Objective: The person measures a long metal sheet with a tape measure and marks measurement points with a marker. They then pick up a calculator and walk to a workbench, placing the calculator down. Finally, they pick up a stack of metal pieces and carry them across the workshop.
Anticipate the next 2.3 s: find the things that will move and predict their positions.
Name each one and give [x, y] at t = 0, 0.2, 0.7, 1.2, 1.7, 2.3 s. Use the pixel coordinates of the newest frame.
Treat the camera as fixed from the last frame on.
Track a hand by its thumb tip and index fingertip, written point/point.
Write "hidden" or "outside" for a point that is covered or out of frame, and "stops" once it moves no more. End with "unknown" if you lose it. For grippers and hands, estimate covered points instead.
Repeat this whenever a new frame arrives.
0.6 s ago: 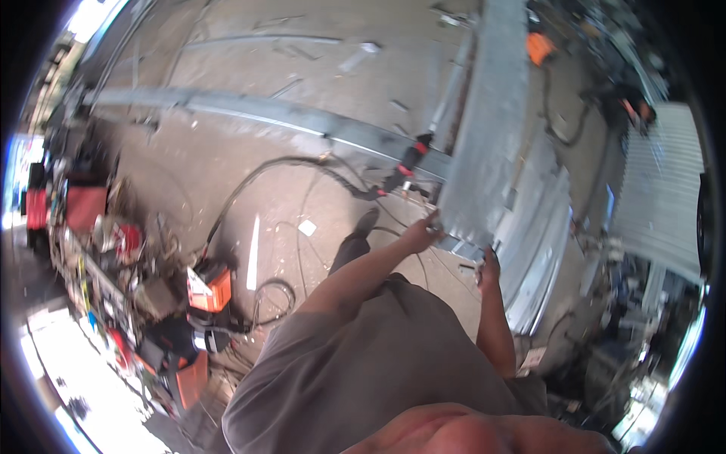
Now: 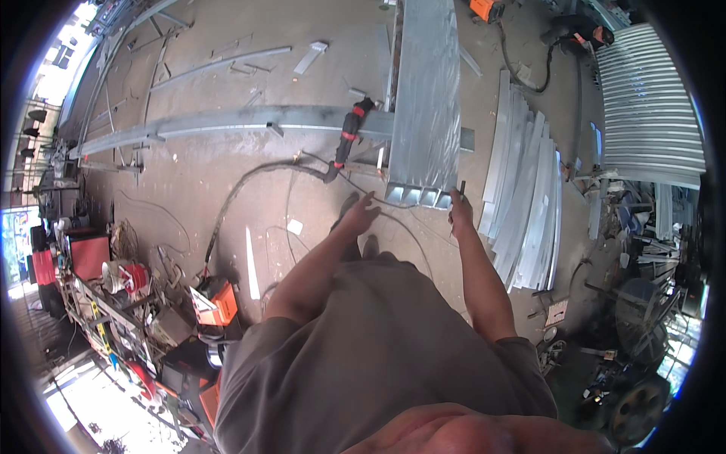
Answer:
black marker pen: [462, 190] [462, 190] [468, 195] [469, 194] [471, 200] [465, 207]
left hand: [377, 211]/[370, 192] [326, 252]/[318, 247] [324, 286]/[320, 285] [333, 282]/[331, 285] [357, 304]/[354, 306] [380, 309]/[372, 306]
right hand: [452, 188]/[450, 195] [453, 188]/[451, 197] [457, 193]/[457, 202] [458, 195]/[459, 204] [460, 205]/[458, 206] [455, 217]/[452, 216]

